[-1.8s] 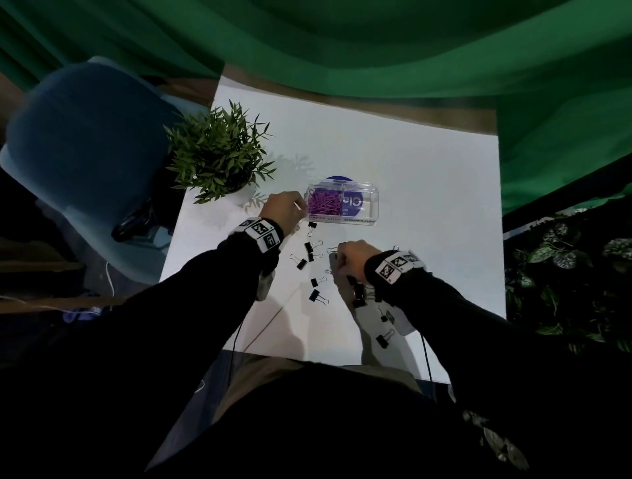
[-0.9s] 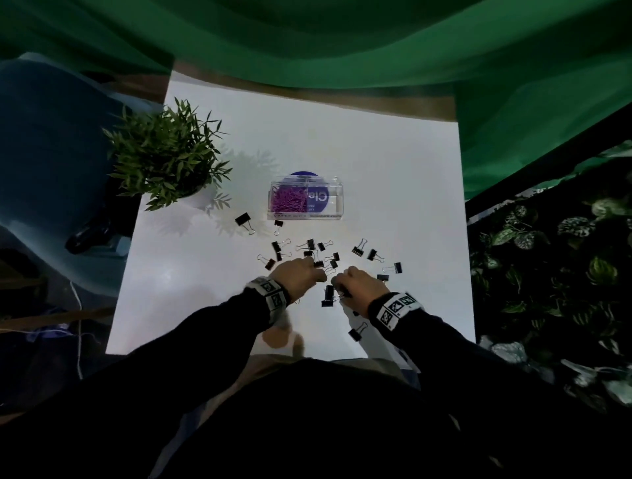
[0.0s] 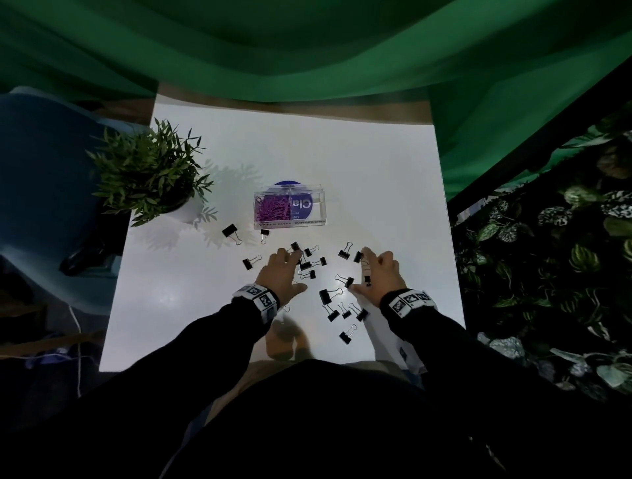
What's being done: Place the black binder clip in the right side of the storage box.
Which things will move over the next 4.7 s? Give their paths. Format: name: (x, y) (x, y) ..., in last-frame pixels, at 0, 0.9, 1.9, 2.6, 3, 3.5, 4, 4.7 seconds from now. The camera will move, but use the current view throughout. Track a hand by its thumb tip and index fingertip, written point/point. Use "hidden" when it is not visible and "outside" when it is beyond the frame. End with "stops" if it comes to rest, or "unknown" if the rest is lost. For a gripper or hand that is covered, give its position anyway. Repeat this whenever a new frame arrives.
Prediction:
black binder clip: (344, 254) (344, 254) (344, 254) (320, 271) (319, 269) (318, 272) (318, 272) hidden
large black binder clip: (325, 296) (325, 296) (325, 296) hidden hidden (335, 263) hidden hidden
left hand: (304, 288)/(299, 255) (287, 271)/(293, 264) (292, 223)/(297, 217) (282, 290)/(275, 272) (278, 284)/(277, 260) (277, 273)/(277, 266) (294, 204)/(301, 198) (270, 288)/(278, 270)
right hand: (351, 288)/(364, 253) (350, 259)/(342, 262) (328, 228)/(330, 224) (325, 270)/(325, 263) (339, 273)/(327, 261) (345, 249)/(334, 250) (327, 196)/(314, 191) (316, 295)/(309, 271)

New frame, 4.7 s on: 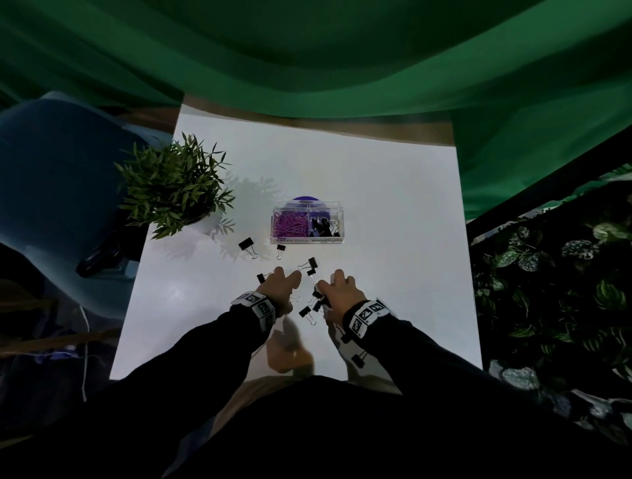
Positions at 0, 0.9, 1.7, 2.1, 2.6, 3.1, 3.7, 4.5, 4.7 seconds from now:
left hand: (284, 306)/(293, 287) (302, 281)/(299, 276) (271, 275)/(256, 239) (266, 291)/(268, 277) (271, 291)/(279, 282) (307, 238)/(303, 237) (306, 299)/(297, 258) (320, 315)/(326, 308) (314, 310)/(323, 308)
right hand: (330, 315)/(323, 290) (336, 280)/(339, 284) (310, 304)/(301, 264) (312, 297)/(305, 285) (326, 309)/(313, 289) (334, 238)/(333, 233) (371, 354)/(355, 311) (362, 329)/(363, 304) (361, 328)/(362, 302)

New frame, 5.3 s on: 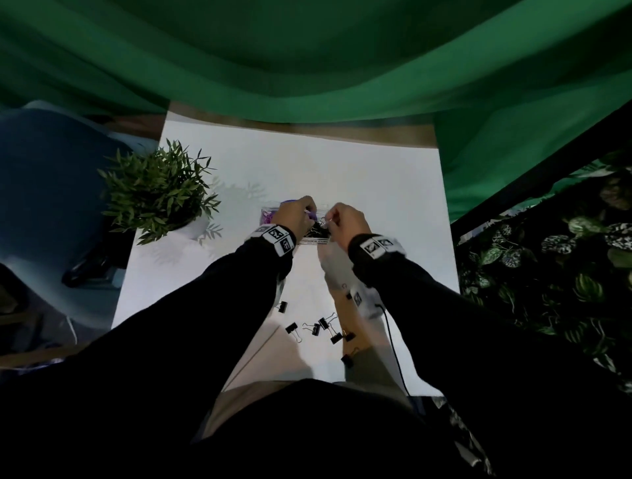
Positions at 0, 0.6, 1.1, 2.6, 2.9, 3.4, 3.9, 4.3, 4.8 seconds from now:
black binder clip: hidden hidden (298, 348) (298, 348) (298, 349) (297, 319) hidden hidden hidden
left hand: (306, 222)/(312, 216) (298, 337)/(295, 307) (293, 321)/(291, 314) (289, 321)/(286, 310) (300, 327)/(297, 326) (303, 324)/(293, 315) (301, 228)/(304, 207) (320, 318)/(315, 314) (336, 331)/(335, 331)
right hand: (333, 224)/(328, 224) (337, 353)/(322, 315) (328, 328)/(320, 318) (320, 320)/(314, 302) (325, 324)/(319, 296) (333, 290)/(328, 288) (324, 226)/(324, 216) (346, 341)/(348, 324) (355, 356)/(350, 346)

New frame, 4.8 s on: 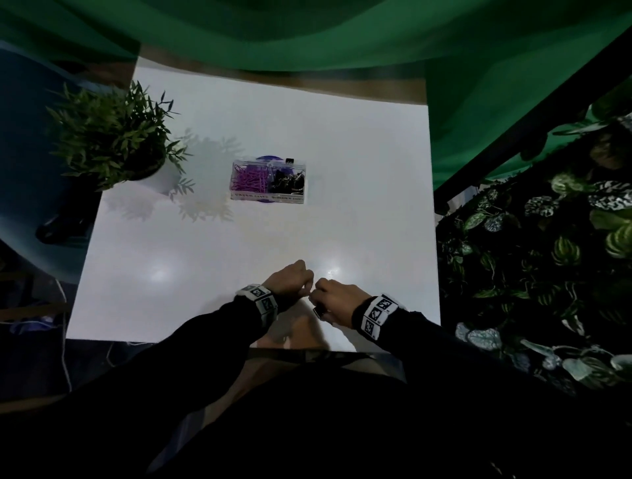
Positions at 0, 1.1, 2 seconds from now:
left hand: (307, 289)/(306, 289) (256, 176)/(264, 181) (228, 270)/(233, 270)
right hand: (323, 312)/(319, 303) (296, 169)/(302, 166) (282, 155)/(287, 160)

